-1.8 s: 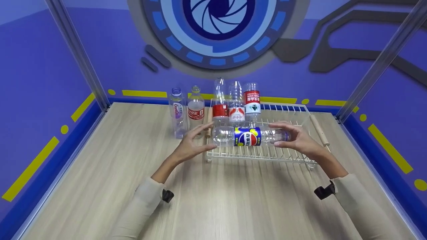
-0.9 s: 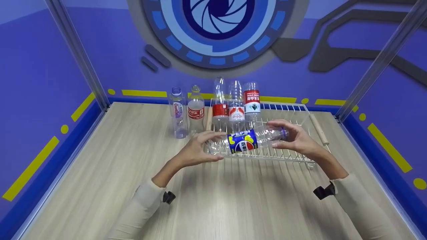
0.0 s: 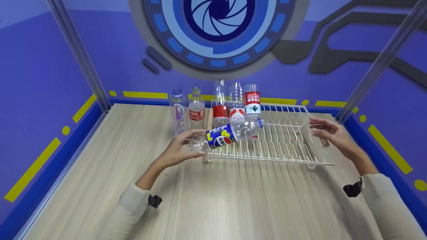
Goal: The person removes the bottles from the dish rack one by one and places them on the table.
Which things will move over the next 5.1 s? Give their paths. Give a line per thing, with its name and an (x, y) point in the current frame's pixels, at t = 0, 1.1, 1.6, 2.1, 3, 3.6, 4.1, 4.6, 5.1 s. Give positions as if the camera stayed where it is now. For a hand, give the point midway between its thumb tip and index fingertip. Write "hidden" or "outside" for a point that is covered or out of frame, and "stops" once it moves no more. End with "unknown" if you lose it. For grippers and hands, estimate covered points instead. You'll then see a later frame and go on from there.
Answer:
clear Pepsi bottle with blue label: (223, 135) (169, 103) (159, 104) (158, 112) (163, 119) stops
left hand: (208, 144) (174, 124) (169, 124) (165, 127) (167, 134) (167, 133) (162, 136) (188, 151) (212, 135)
right hand: (313, 129) (321, 134) stops

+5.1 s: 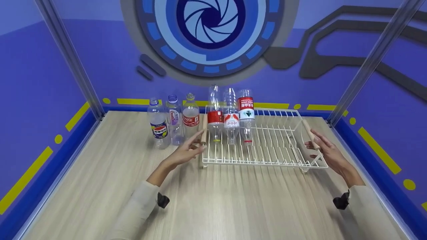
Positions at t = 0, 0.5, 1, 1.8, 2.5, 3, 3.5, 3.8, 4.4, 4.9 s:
Nongfu Spring bottle with red and white mountain label: (246, 115) (246, 115) (246, 115) (246, 115) (246, 115) (246, 115) (248, 114) (252, 113) (261, 112) (265, 109)
right hand: (314, 137) (314, 137) (313, 123) (273, 120) (255, 125) (252, 126) (255, 123) (260, 122) (276, 118) (285, 117)

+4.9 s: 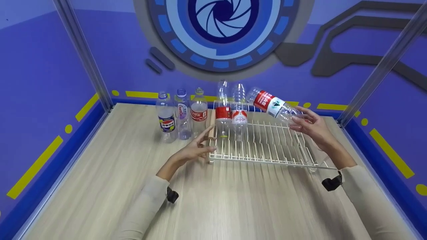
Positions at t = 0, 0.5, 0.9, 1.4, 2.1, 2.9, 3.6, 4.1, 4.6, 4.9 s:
Nongfu Spring bottle with red and white mountain label: (275, 107) (266, 116) (256, 127) (251, 136) (246, 144) (238, 138) (199, 122) (176, 117) (159, 116) (148, 116)
left hand: (216, 138) (216, 138) (216, 138) (220, 138) (229, 147) (220, 145) (188, 135) (174, 135) (162, 134) (156, 133)
right hand: (295, 116) (287, 123) (279, 132) (274, 139) (270, 144) (283, 136) (318, 130) (323, 136) stops

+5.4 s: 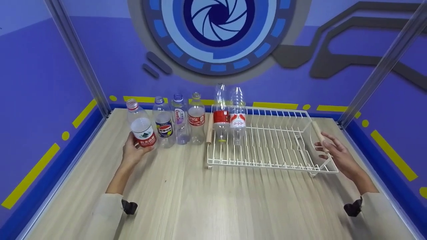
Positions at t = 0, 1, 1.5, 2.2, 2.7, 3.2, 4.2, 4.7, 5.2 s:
left hand: (149, 139) (151, 141) (151, 141) (146, 150) (170, 159) (203, 148) (215, 146) stops
right hand: (323, 141) (322, 140) (323, 140) (322, 140) (323, 140) (324, 141) (324, 141) (323, 140) (318, 119)

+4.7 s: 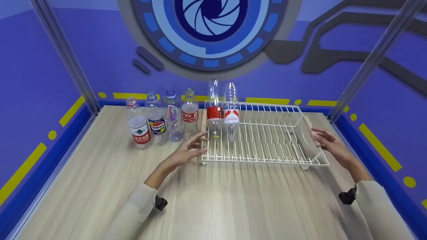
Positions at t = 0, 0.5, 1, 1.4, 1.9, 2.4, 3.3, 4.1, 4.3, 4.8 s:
ribbed clear bottle with narrow white and red label: (231, 111) (231, 111) (231, 111) (231, 111) (231, 111) (231, 111) (234, 111) (246, 110) (250, 110) (257, 104)
right hand: (315, 134) (310, 114) (277, 109) (257, 121) (241, 124) (238, 125) (239, 120) (258, 116) (264, 114) (274, 111)

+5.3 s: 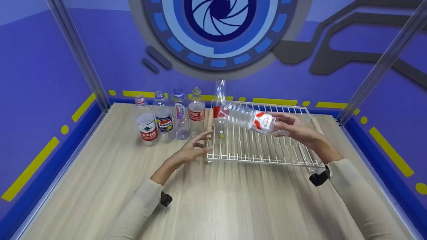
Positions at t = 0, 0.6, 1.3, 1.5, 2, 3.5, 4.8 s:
ribbed clear bottle with narrow white and red label: (252, 119) (246, 133) (244, 138) (242, 139) (237, 143) (204, 138) (164, 115)
left hand: (214, 142) (213, 141) (211, 140) (211, 140) (218, 148) (187, 145) (161, 138)
right hand: (272, 123) (267, 133) (266, 136) (264, 137) (260, 140) (313, 127) (322, 136)

